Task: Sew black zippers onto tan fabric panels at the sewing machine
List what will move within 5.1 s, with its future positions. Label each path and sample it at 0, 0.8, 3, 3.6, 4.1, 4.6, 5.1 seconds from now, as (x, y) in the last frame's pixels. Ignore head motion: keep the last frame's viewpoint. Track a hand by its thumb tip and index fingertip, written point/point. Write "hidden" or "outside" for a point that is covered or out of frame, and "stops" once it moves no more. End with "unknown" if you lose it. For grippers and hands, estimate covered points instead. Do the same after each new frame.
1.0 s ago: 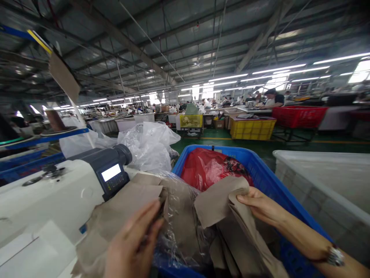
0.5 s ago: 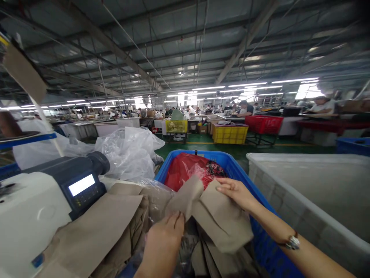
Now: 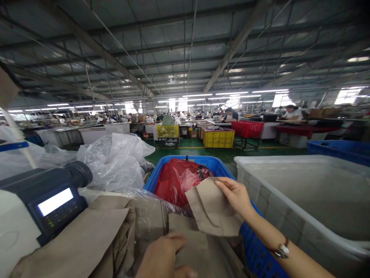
tan fabric panel: (194, 246) hidden (195, 199) outside outside outside outside
tan fabric panel: (213, 207) (215, 256) hidden (172, 225) (175, 273) outside outside
pink-handled thread snips: hidden (177, 247) hidden hidden outside outside outside
left hand: (181, 263)/(190, 247) (176, 254)/(181, 249) (175, 240)/(176, 231) (138, 276)/(153, 261) outside outside outside
right hand: (216, 183)/(213, 182) (199, 212)/(196, 216) (202, 192)/(200, 187) outside outside outside outside

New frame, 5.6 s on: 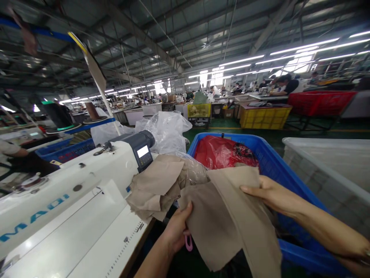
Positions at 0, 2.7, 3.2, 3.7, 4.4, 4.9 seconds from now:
tan fabric panel: (211, 225) (91, 229) outside outside outside outside
pink-handled thread snips: (188, 241) hidden hidden hidden outside outside
left hand: (193, 201)/(195, 210) outside unknown

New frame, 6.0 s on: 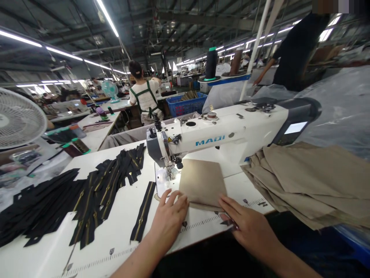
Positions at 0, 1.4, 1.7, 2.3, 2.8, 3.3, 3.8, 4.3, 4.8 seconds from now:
tan fabric panel: (202, 184) (223, 192) (223, 189) (223, 188) (223, 189) (223, 189) (222, 189) (225, 188) (225, 191)
pink-handled thread snips: (228, 222) (225, 231) (225, 224) (224, 223) (221, 222) (227, 220) (228, 220) (235, 215) (210, 208)
left hand: (184, 206)/(190, 203) (220, 226)/(200, 181) (215, 215)/(200, 182) (216, 218)/(200, 182) (217, 217)/(199, 182) (216, 218)/(198, 182) (216, 221)/(198, 182) (224, 223)/(199, 181) (191, 209)/(179, 180)
right hand: (228, 213)/(219, 202) (221, 233)/(219, 215) (230, 231)/(225, 216) (230, 228)/(225, 221) (226, 226)/(224, 222) (220, 219)/(228, 226) (226, 219)/(231, 227) (223, 209)/(220, 210) (207, 203)/(196, 192)

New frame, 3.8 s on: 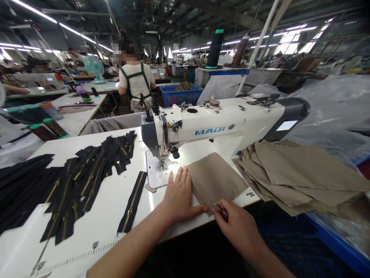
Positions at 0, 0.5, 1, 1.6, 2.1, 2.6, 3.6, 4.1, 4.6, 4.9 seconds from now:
tan fabric panel: (215, 180) (218, 179) (217, 182) (202, 183) (202, 182) (206, 180) (203, 175) (203, 176) (206, 181) (206, 181)
black zipper with brass teeth: (132, 202) (132, 202) (132, 202) (133, 211) (157, 222) (183, 191) (180, 187) (182, 190) stops
pink-handled thread snips: (219, 209) (226, 205) (202, 198) (188, 194) (190, 192) (193, 194) (194, 193) (193, 195) (196, 193) (196, 194)
left hand: (207, 210)/(191, 173) (214, 212)/(192, 173) (184, 200)/(172, 170) (135, 269)/(136, 197) (146, 232)/(162, 217) (174, 179)/(180, 175) (173, 178)/(178, 181) (177, 180)/(180, 174) (186, 208)/(181, 174) (186, 208)/(182, 173)
right hand: (216, 208)/(220, 215) (216, 199)/(212, 200) (199, 194)/(189, 183) (189, 188)/(176, 180) (187, 186)/(177, 180) (191, 187)/(176, 181) (191, 184)/(178, 178) (191, 182)/(178, 178) (192, 185)/(180, 179) (192, 185)/(180, 179)

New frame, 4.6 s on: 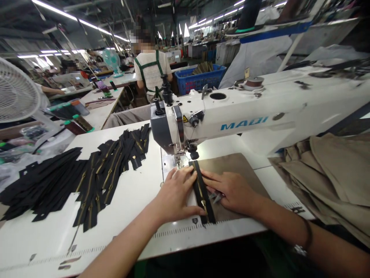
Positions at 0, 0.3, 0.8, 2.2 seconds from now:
tan fabric panel: (230, 184) (230, 184) (230, 183) (227, 177)
right hand: (212, 187)/(198, 179) (212, 188)/(197, 179) (212, 187)/(198, 180) (201, 209)/(195, 175)

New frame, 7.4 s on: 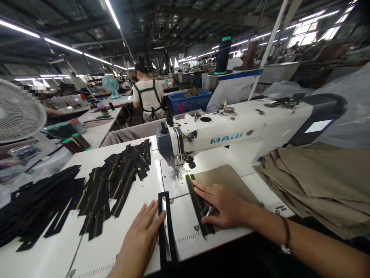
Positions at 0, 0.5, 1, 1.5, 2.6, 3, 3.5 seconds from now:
black slotted rectangular strip: (167, 232) (194, 202) (195, 202) (177, 198) (176, 228) (174, 225) (195, 206)
left hand: (154, 225)/(165, 212) (183, 197)/(189, 189) (188, 191)/(194, 182) (161, 219)/(168, 202) (171, 257)/(176, 220) (167, 221)/(177, 209) (183, 194)/(189, 185)

